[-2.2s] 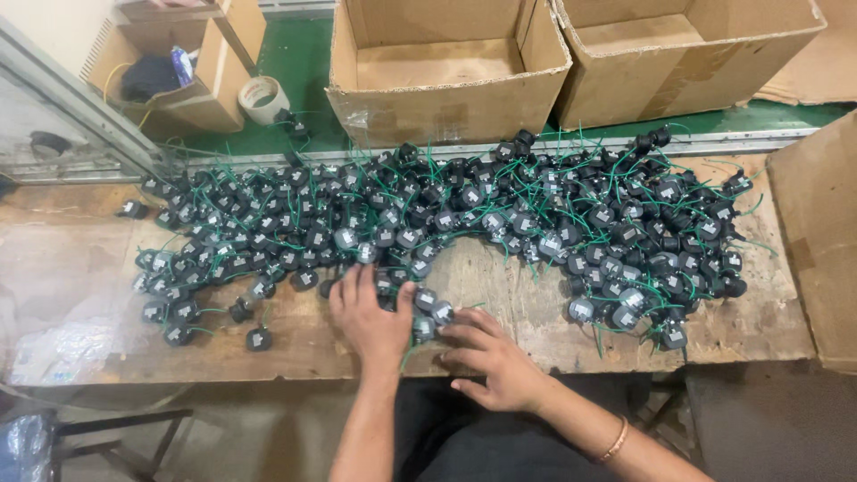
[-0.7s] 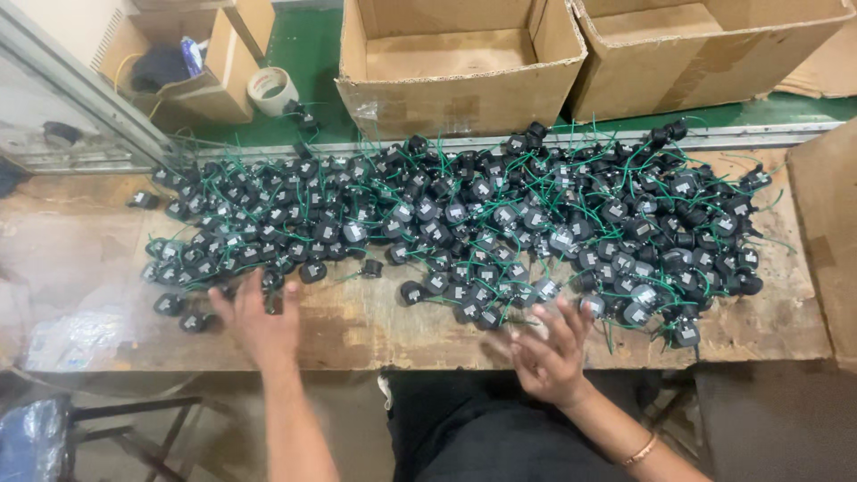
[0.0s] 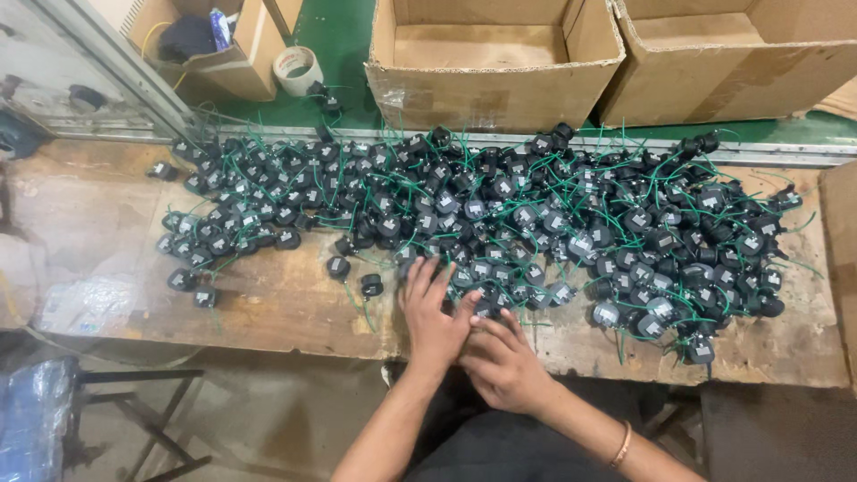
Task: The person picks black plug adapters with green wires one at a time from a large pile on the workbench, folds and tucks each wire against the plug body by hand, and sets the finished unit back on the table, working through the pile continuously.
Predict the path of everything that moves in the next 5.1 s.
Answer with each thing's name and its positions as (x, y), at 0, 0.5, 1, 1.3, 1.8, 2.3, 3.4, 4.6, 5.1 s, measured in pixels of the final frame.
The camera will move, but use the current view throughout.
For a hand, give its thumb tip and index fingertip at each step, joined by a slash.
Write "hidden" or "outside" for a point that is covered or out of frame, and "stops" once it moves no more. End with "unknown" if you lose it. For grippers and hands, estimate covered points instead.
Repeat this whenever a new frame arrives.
black plug adapter with green wire: (205, 297) (205, 297) (214, 263) (296, 279) (383, 294) hidden hidden hidden hidden
black plug adapter with green wire: hidden hidden (174, 224) (175, 223) (175, 223) (175, 223) (243, 223) (244, 237) (244, 237)
left hand: (478, 295)/(450, 269) (457, 309)/(437, 269) (248, 233)/(207, 208) (323, 254)/(288, 233) (404, 278)/(381, 255) (230, 221)/(203, 214) (289, 228)/(255, 222) (392, 309)/(410, 297) (423, 262)/(424, 258)
right hand: (471, 368)/(458, 355) (467, 364)/(453, 338) (459, 365)/(445, 343) (446, 380)/(423, 361) (439, 377)/(415, 353) (440, 381)/(425, 356) (433, 388)/(421, 357) (522, 421)/(520, 417) (534, 396)/(527, 392)

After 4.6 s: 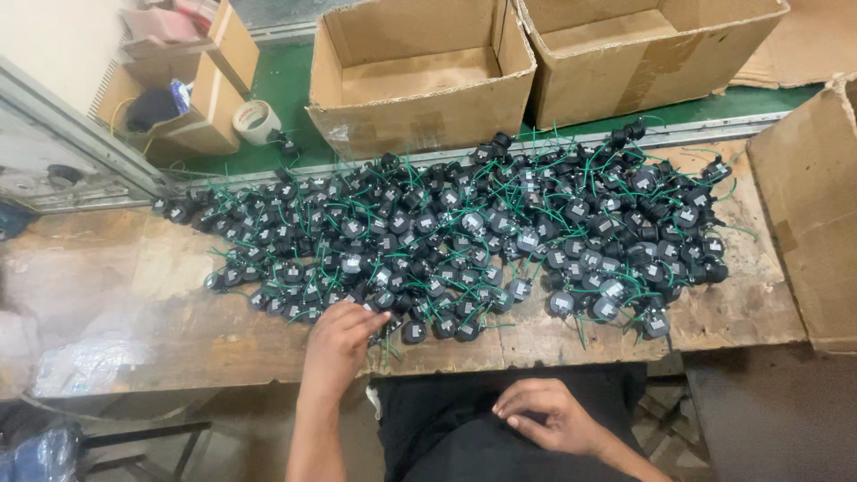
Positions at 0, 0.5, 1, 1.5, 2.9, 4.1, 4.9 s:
black plug adapter with green wire: hidden hidden hidden (511, 388) (520, 382) (509, 390) (498, 403)
left hand: (370, 329)/(385, 315) (390, 280)/(390, 275) (399, 264)/(401, 261) (507, 358)/(508, 350) (505, 386)/(499, 371) (416, 303)/(421, 298) (505, 379)/(479, 372)
right hand: (509, 421)/(506, 417) (518, 395)/(510, 391) (532, 391)/(523, 384) (495, 400)/(489, 372) (504, 404)/(501, 386) (499, 402)/(491, 368) (498, 425)/(493, 390)

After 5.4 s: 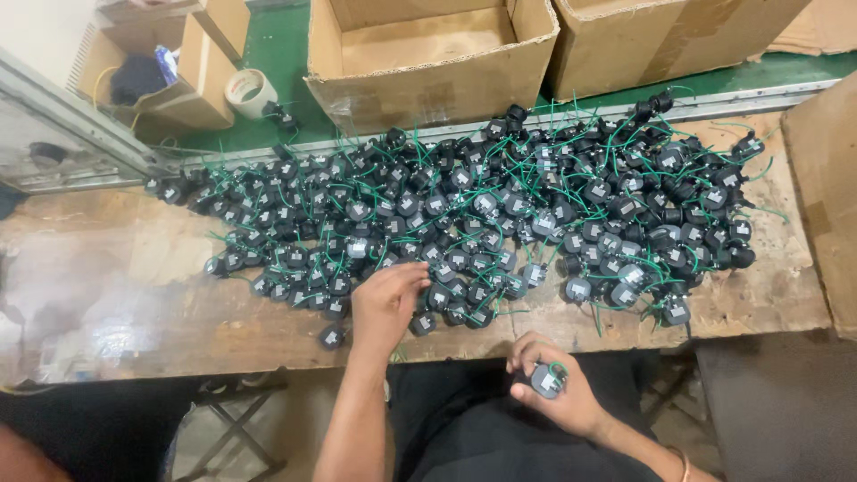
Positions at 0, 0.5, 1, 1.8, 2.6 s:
black plug adapter with green wire: (546, 380) (543, 383) (549, 387) (536, 368) (562, 353)
black plug adapter with green wire: hidden (520, 375) (522, 376) (517, 349) (547, 340)
black plug adapter with green wire: (332, 336) (332, 336) (334, 336) (485, 389) (520, 374)
left hand: (419, 277)/(425, 271) (507, 372)/(510, 361) (348, 345)/(339, 335) (498, 369)/(496, 359) (357, 336)/(360, 331)
right hand: (508, 393)/(524, 375) (505, 400)/(507, 371) (510, 404)/(504, 377) (515, 380)/(501, 342) (547, 363)/(531, 339)

